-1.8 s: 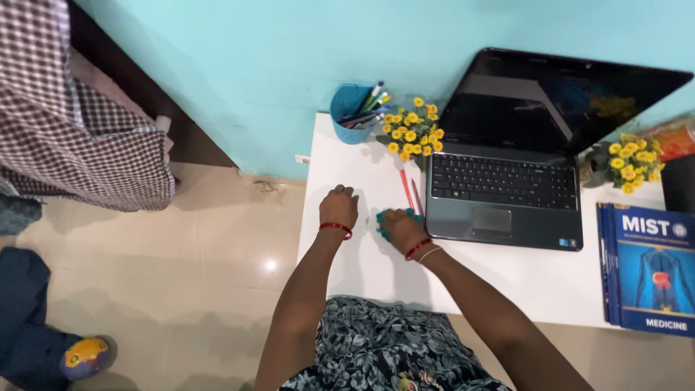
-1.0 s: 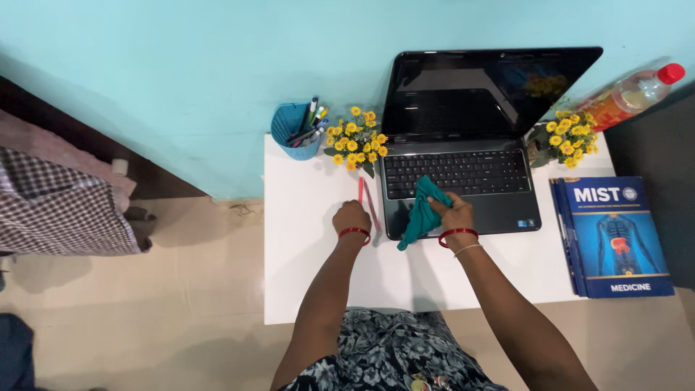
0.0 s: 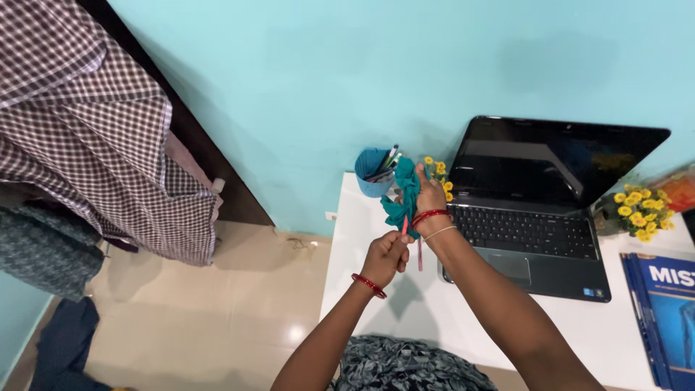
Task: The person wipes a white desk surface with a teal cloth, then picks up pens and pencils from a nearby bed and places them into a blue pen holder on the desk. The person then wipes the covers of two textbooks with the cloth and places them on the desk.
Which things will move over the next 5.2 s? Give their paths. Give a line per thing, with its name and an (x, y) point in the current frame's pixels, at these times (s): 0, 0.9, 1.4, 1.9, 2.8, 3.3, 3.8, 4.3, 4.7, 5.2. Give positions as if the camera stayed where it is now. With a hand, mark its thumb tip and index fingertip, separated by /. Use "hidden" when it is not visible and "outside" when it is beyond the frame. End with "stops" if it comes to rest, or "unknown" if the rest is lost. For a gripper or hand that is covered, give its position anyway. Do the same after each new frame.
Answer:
teal cloth: (403, 195) (525, 147) (564, 171) (558, 169) (433, 201) (447, 171) (438, 182) (423, 177) (426, 178) (433, 167)
red pen: (405, 223) (425, 198) (436, 212) (422, 215) (418, 211) (430, 205) (425, 203) (407, 214) stops
left hand: (405, 237)/(411, 247) (426, 228)/(434, 238) (400, 216)/(408, 220) (402, 185)/(405, 193) (316, 195)/(323, 197) (380, 216)/(380, 216) (381, 207)/(382, 212) (376, 199)/(381, 202) (389, 203)/(392, 206) (391, 201)/(398, 203)
right hand: (421, 163)/(405, 179) (418, 176)/(405, 185) (427, 191)/(424, 201) (412, 199)/(411, 211) (424, 220)/(432, 218) (430, 213)/(440, 216) (428, 211)/(437, 214) (413, 224)/(424, 223) (413, 224)/(424, 224) (411, 217)/(409, 229)

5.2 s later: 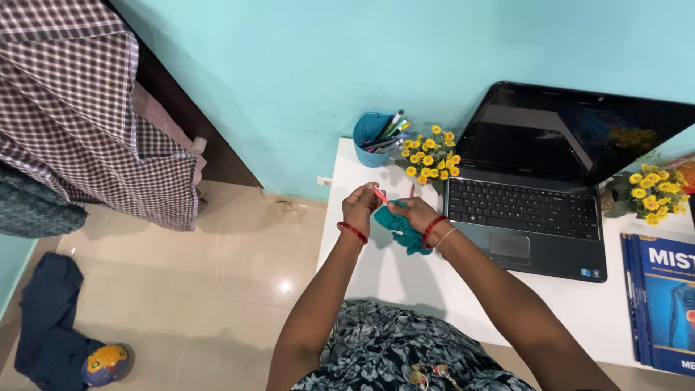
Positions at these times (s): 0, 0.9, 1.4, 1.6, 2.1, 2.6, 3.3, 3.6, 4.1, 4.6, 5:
teal cloth: (401, 228) (380, 207) (401, 229) (411, 246) stops
red pen: (382, 198) (364, 184) (356, 206) (362, 204) (368, 199) (375, 200) (378, 155) (375, 163) (368, 175) stops
left hand: (371, 185)/(378, 187) (364, 176)/(367, 180) (342, 194)/(345, 197) (350, 193)/(353, 194) (366, 191)/(369, 192) (370, 186)/(376, 187) (374, 164)/(374, 158) (378, 170)/(374, 165) (383, 183)/(368, 161) (382, 179)/(365, 155) (388, 178)/(370, 152)
right hand: (389, 204)/(386, 216) (383, 200)/(391, 197) (392, 227)/(395, 213) (385, 208)/(379, 201) (380, 202)/(374, 191) (382, 187)/(376, 174) (403, 148)/(405, 138) (403, 158)/(403, 150) (394, 174)/(390, 167) stops

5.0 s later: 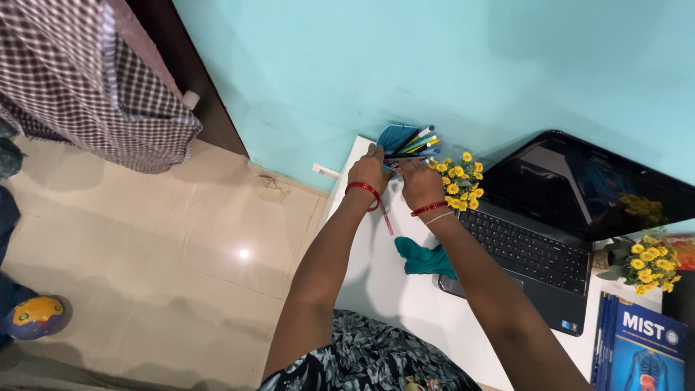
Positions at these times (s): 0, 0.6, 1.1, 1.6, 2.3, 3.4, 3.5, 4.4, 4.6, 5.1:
teal cloth: (425, 258) (425, 258) (425, 258) (425, 258) (410, 248) (421, 199) (414, 201) (402, 228) (394, 232) (384, 217)
dark red pencil: (386, 216) (386, 216) (386, 216) (350, 211) (349, 200) (412, 219) (409, 211) (388, 184) (378, 194) (366, 192)
left hand: (393, 176)/(378, 144) (392, 179)/(379, 146) (364, 191)/(355, 171) (355, 207)/(351, 219) (340, 206)/(346, 208) (400, 211)/(400, 226) (394, 209)/(398, 222) (373, 176)/(382, 176) (365, 176)/(368, 176) (346, 168)/(346, 176)
right hand: (403, 171)/(400, 164) (408, 178)/(407, 162) (385, 222)/(384, 211) (369, 227)/(359, 214) (409, 256)/(396, 244) (429, 160)/(416, 166) (418, 161)/(406, 166) (385, 189)/(378, 203) (374, 195)/(371, 209) (375, 211)/(386, 215)

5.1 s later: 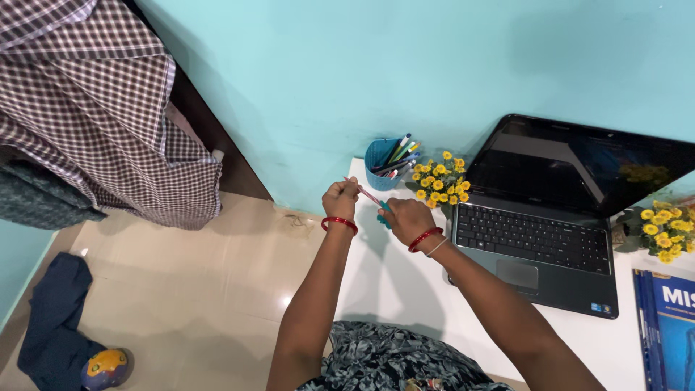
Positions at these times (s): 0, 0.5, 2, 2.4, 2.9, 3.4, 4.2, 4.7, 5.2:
teal cloth: (386, 214) (405, 233) (381, 241) stops
dark red pencil: (366, 193) (376, 188) (399, 152) (385, 158) (389, 155) (389, 155) hidden hidden hidden
left hand: (354, 177)/(356, 184) (356, 174)/(364, 168) (356, 175)/(359, 175) (361, 176)/(359, 174) (355, 181)/(355, 178) (283, 210)/(311, 193) outside outside outside
right hand: (380, 210)/(391, 214) (394, 204)/(390, 215) (420, 151)/(412, 147) (395, 147)/(389, 142) (406, 151)/(405, 148) (426, 171)/(396, 177) (326, 288)/(285, 303) outside outside

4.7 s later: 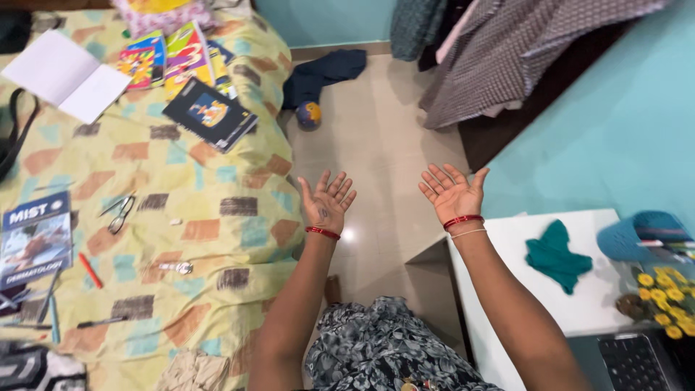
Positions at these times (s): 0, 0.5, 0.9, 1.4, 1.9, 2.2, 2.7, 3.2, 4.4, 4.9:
MIST Dermatology textbook: (36, 238) (36, 238) (36, 238) (36, 238) (36, 238) (36, 238) (36, 238) (38, 224) (86, 214) (114, 214)
left hand: (298, 178)/(328, 171) (213, 206)/(249, 191) (159, 225)/(198, 204) (112, 263)/(143, 235) (75, 288)/(104, 260) (25, 284)/(60, 252) outside/(23, 254) (61, 236)/(57, 253) (109, 234)/(101, 253) (112, 243)/(114, 258)
right hand: (489, 167)/(444, 165) (378, 159)/(346, 166) (308, 146)/(282, 162) (225, 138)/(209, 165) (162, 145)/(156, 173) (106, 139)/(103, 168) (60, 154)/(69, 180) (82, 181)/(96, 203) (119, 221)/(117, 219) (135, 216)/(132, 214)

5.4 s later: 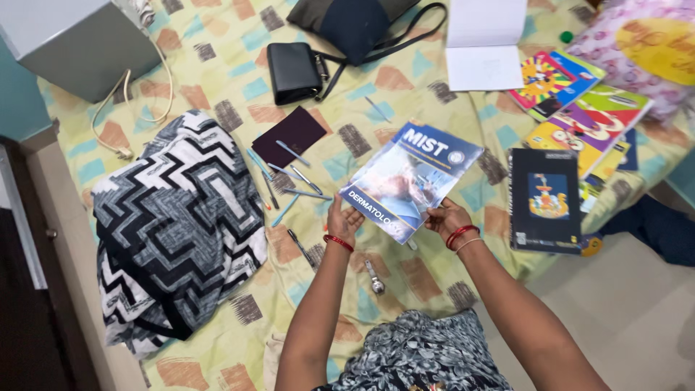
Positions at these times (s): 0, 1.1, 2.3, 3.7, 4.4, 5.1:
MIST Dermatology textbook: (412, 181) (557, 272) outside outside outside outside
left hand: (335, 194)/(344, 195) (503, 247)/(486, 256) outside outside outside outside
right hand: (431, 209)/(428, 200) (579, 323)/(581, 307) outside outside outside outside

